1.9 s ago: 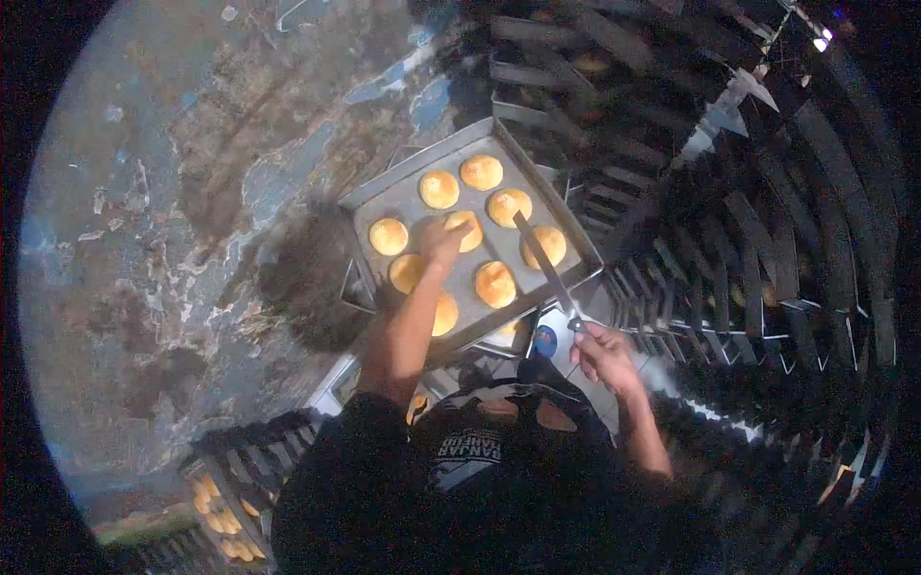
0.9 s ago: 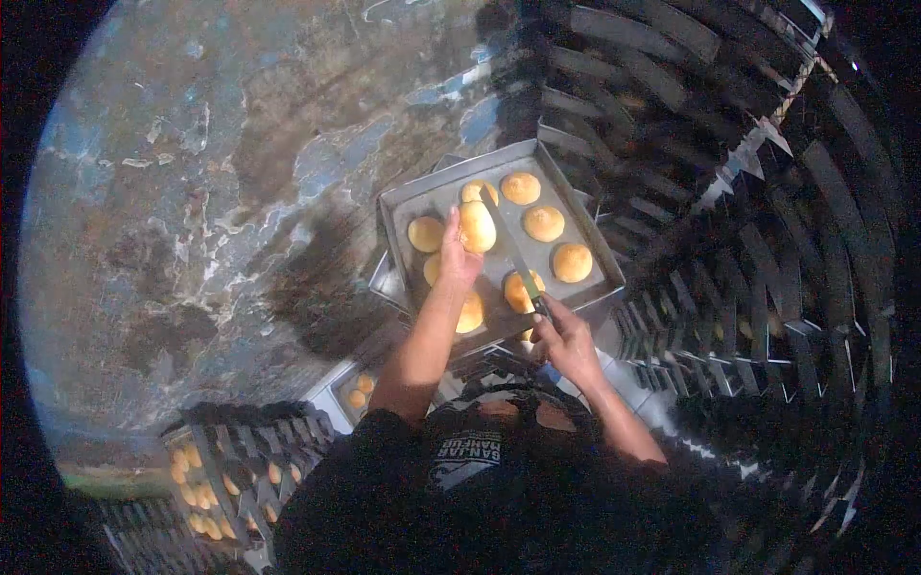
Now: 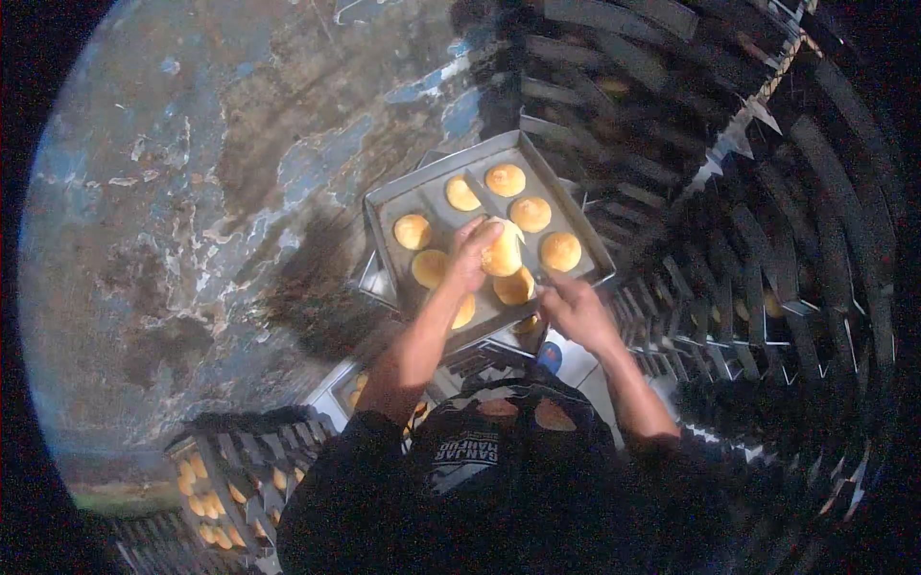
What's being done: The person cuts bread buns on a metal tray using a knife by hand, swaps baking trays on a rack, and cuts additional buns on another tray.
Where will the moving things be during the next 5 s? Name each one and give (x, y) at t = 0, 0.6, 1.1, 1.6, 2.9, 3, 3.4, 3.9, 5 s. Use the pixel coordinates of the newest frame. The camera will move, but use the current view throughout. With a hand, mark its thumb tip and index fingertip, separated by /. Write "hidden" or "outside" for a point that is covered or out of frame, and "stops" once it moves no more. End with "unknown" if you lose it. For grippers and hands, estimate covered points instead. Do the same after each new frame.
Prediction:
long knife with black handle: (524, 267) (512, 259) (511, 263) (502, 256) (503, 222) (496, 227) (486, 241) (492, 232) (500, 246)
round golden bun: (501, 247) (481, 238) (488, 236) (497, 237) (476, 238) stops
round golden bun: (463, 191) (463, 191) (463, 191) (463, 191) (456, 199) (450, 201) (448, 202) (459, 198) (466, 209)
left hand: (491, 223)/(491, 214) (475, 215)/(478, 213) (476, 215)/(484, 215) (477, 212)/(489, 213) (424, 184)/(446, 179) (418, 186)/(440, 182) (420, 185)/(442, 181) (432, 187)/(451, 184) (441, 186)/(455, 183)
right hand: (544, 295)/(541, 278) (545, 309)/(541, 289) (535, 307)/(529, 291) (529, 303)/(524, 292) (528, 279)/(525, 259) (520, 284)/(518, 258) (513, 300)/(514, 271) (515, 290)/(519, 265) (527, 292)/(529, 266)

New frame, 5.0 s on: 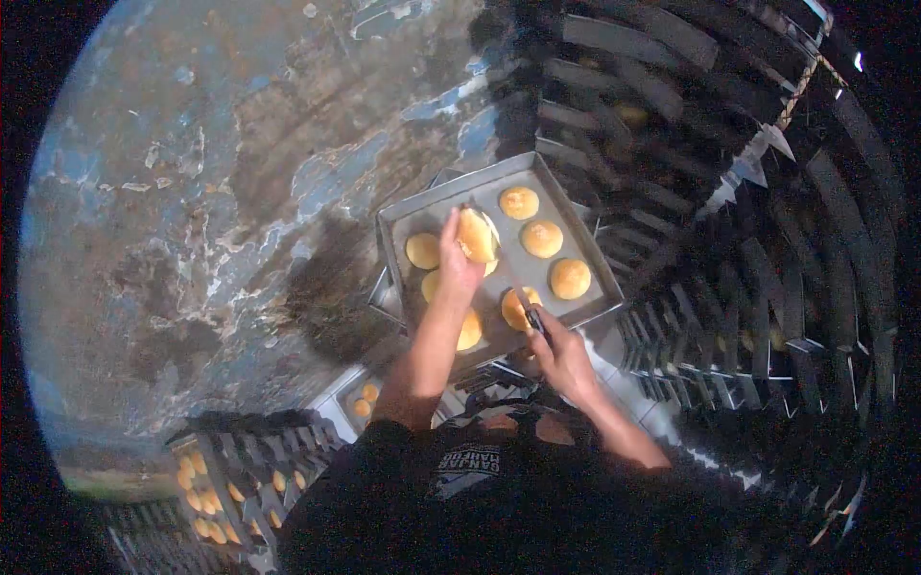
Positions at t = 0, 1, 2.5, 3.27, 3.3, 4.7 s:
long knife with black handle: (509, 276) (518, 263) (585, 254) (493, 267) (493, 268) (509, 248)
round golden bun: (478, 236) (510, 247) (476, 218) stops
round golden bun: (520, 203) (520, 203) (523, 195) (455, 220) (456, 220) (495, 243)
left hand: (454, 212)/(468, 209) (490, 221)/(500, 208) (524, 184)/(515, 182) (428, 199)/(453, 201) (429, 200)/(454, 201) (459, 210)/(489, 213)
right hand: (533, 324)/(537, 297) (533, 299)/(532, 276) (593, 306)/(589, 295) (517, 336)/(521, 306) (518, 338)/(522, 307) (525, 319)/(533, 285)

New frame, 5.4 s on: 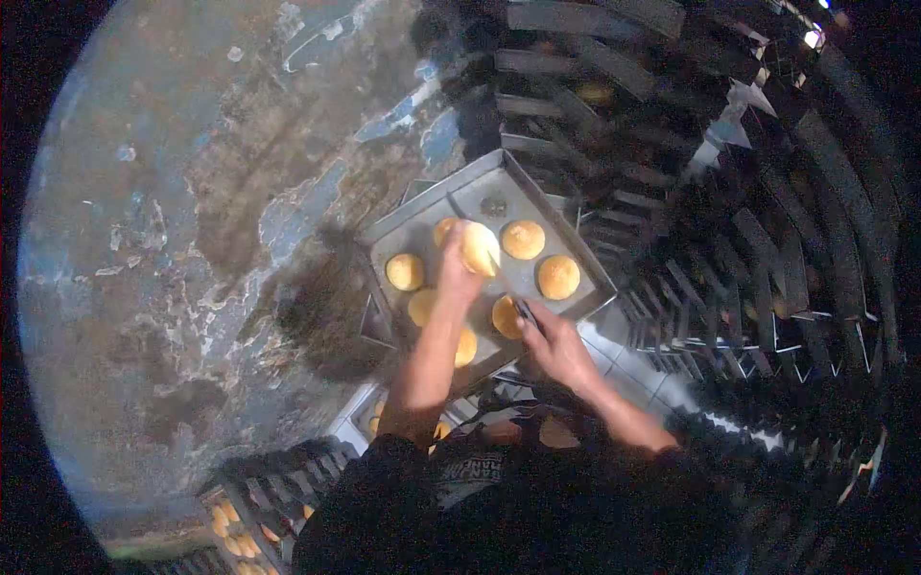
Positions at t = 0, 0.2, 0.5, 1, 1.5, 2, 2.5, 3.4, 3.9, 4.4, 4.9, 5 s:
long knife with black handle: (498, 275) (494, 269) (496, 240) (508, 247) (583, 271) (573, 268) (514, 275) (531, 275) (527, 271) (526, 282) (537, 277) (532, 254)
round golden bun: (479, 249) (467, 241) (490, 235) (489, 223) (480, 203) stops
round golden bun: (522, 239) (522, 239) (522, 239) (522, 239) (522, 239) (533, 240) (471, 248) (508, 258) (503, 249) (498, 246) (519, 243) (535, 248)
left hand: (445, 222)/(465, 222) (434, 212)/(456, 213) (450, 209)/(479, 212) (449, 198)/(478, 197) (503, 205)/(492, 204) (539, 242)/(522, 229) (438, 228)/(462, 224) (479, 231)/(494, 227) (482, 224)/(494, 220) (484, 222)/(496, 219) (501, 220)/(510, 218) (512, 222)/(523, 221)
right hand: (523, 326)/(523, 301) (523, 315)/(524, 293) (519, 288)/(521, 268) (534, 286)/(530, 269) (603, 320)/(598, 313) (582, 321)/(582, 302) (536, 341)/(534, 317) (542, 322)/(545, 301) (548, 325)/(549, 302) (554, 335)/(551, 313) (558, 324)/(556, 306) (553, 308)/(552, 292)

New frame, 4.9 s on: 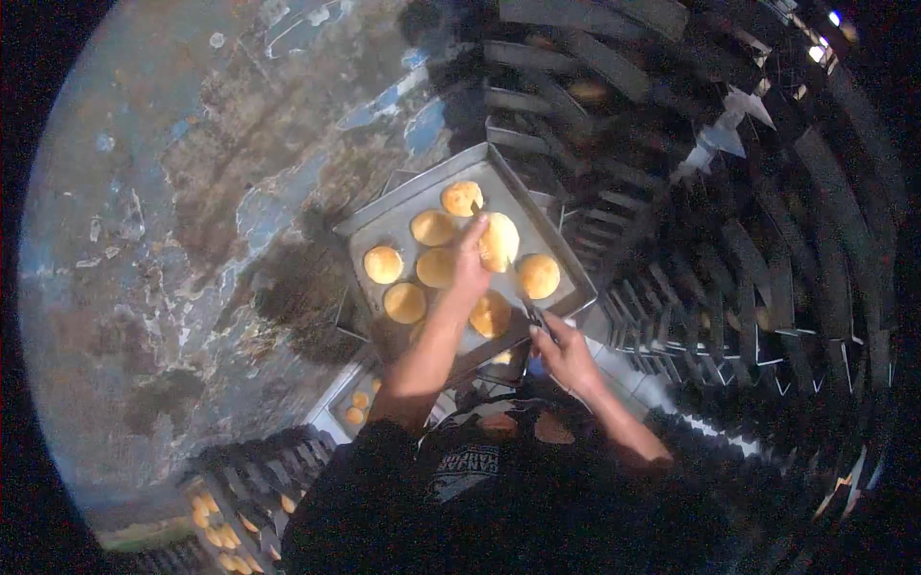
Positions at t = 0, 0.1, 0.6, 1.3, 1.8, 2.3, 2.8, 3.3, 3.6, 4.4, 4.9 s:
long knife with black handle: (515, 277) (510, 254) (509, 258) (596, 284) (543, 294) (520, 300) (532, 308) (538, 295) (533, 304) (535, 289) (610, 319)
round golden bun: (498, 241) (514, 248) (511, 237) (502, 221) stops
round golden bun: (538, 276) (538, 276) (538, 276) (540, 279) (498, 259) (485, 251) (502, 262) (518, 274) (512, 271) (522, 259) (524, 263)
left hand: (481, 218)/(490, 215) (492, 220)/(503, 219) (489, 210)/(502, 211) (553, 277)/(537, 254) (470, 237)/(492, 234) (461, 228)/(479, 225) (480, 234)/(496, 232) (502, 246)/(511, 242) (495, 242)/(506, 237) (507, 229)/(517, 225) (501, 235)/(507, 234)
right hand: (534, 327)/(533, 309) (530, 310)/(530, 293) (530, 301)/(528, 288) (602, 344)/(599, 334) (550, 347)/(547, 330) (535, 366)/(539, 340) (543, 361)/(547, 336) (544, 340)/(546, 324) (544, 353)/(544, 335) (551, 336)/(551, 320) (630, 376)/(622, 377)

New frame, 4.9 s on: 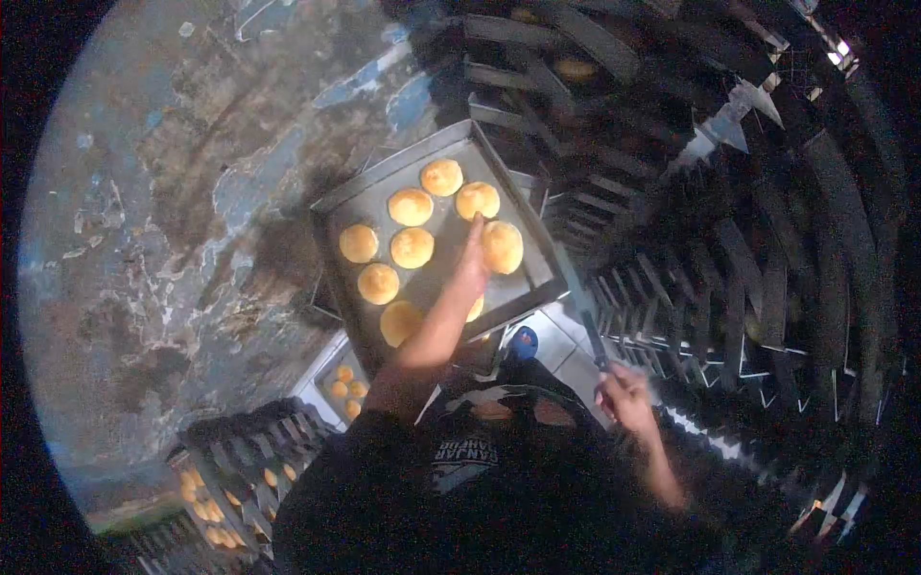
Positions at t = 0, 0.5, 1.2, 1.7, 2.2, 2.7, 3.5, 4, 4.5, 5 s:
long knife with black handle: (584, 313) (484, 255) (300, 404) (362, 406) (397, 409) (306, 433) (546, 344) (417, 314) (442, 328) (458, 340)
dark metal baking tray: (439, 244) (427, 258) (313, 415) (353, 402) (364, 396) (310, 407) hidden hidden hidden hidden
round golden bun: (412, 247) (410, 248) (308, 415) (350, 404) (363, 397) hidden hidden hidden hidden hidden
round golden bun: (410, 207) (410, 207) (290, 388) (335, 393) (348, 387) hidden hidden hidden hidden hidden
round golden bun: (442, 177) (440, 178) (291, 353) (331, 378) (340, 369) hidden hidden hidden hidden hidden
round golden bun: (478, 201) (473, 205) (304, 372) (342, 374) (355, 367) hidden hidden hidden hidden hidden
round golden bun: (501, 247) (495, 261) (325, 413) (358, 384) (369, 375) hidden hidden hidden hidden hidden
round golden bun: hidden hidden (454, 336) (454, 336) (454, 336) (454, 336) (469, 341) (401, 274) (436, 285) (437, 289)
left hand: (475, 218)/(483, 217) (362, 332)/(340, 334) (330, 481)/(343, 482) (371, 453)/(374, 453) (380, 441)/(383, 440) (319, 420)/(318, 414) (479, 358)/(468, 320) (365, 253)/(396, 253) (405, 257)/(430, 250) (408, 264)/(437, 255)
right hand: (600, 376)/(593, 376) (521, 315)/(518, 320) (330, 440)/(339, 446) (378, 435)/(386, 425) (404, 430)/(413, 421) (335, 456)/(340, 449) (544, 410)/(541, 396) (435, 382)/(442, 359) (457, 400)/(468, 377) (476, 413)/(489, 388)

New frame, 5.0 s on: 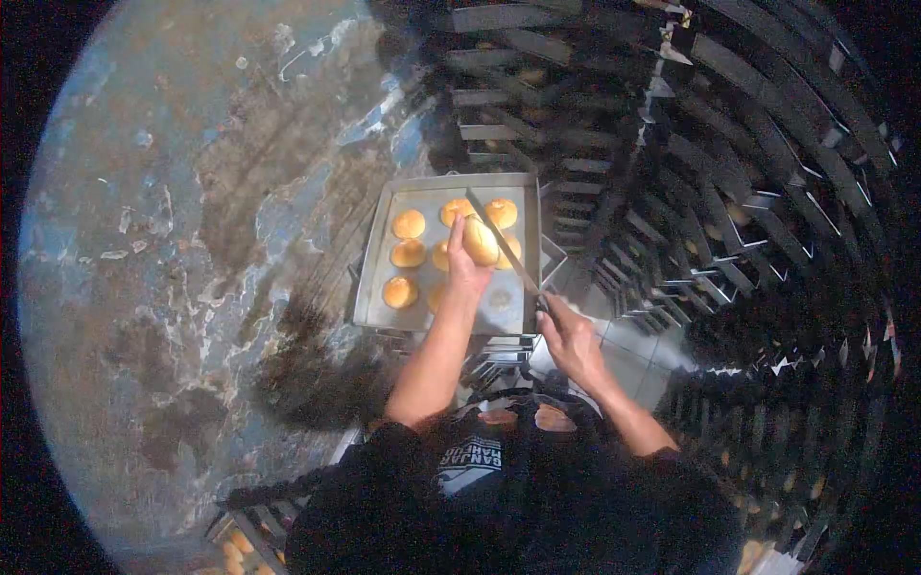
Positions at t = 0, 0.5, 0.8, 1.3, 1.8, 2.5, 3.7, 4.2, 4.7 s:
long knife with black handle: (511, 256) (510, 259) (511, 246) (520, 277) (519, 269) (528, 289) (558, 322) (494, 276) (477, 276)
round golden bun: (479, 240) (483, 245) (500, 255) (482, 255) (507, 261) (503, 261) (508, 292) stops
round golden bun: (436, 298) (436, 298) (436, 298) (436, 298) (436, 298) (436, 298) (448, 297) (452, 274) (440, 262)
left hand: (455, 216)/(474, 211) (459, 222)/(477, 221) (465, 228)/(489, 226) (451, 224)/(482, 226) (467, 231)/(501, 236) (463, 239)/(498, 238) (448, 281)/(428, 279) (441, 268)/(447, 261) (406, 250)/(427, 240)
right hand: (544, 317)/(547, 295) (546, 315)/(548, 294) (544, 309)/(546, 287) (557, 326)/(558, 308) (550, 314)/(550, 298) (550, 321)/(548, 308) (584, 364)/(579, 361) (523, 328)/(519, 317) (515, 330)/(513, 312)

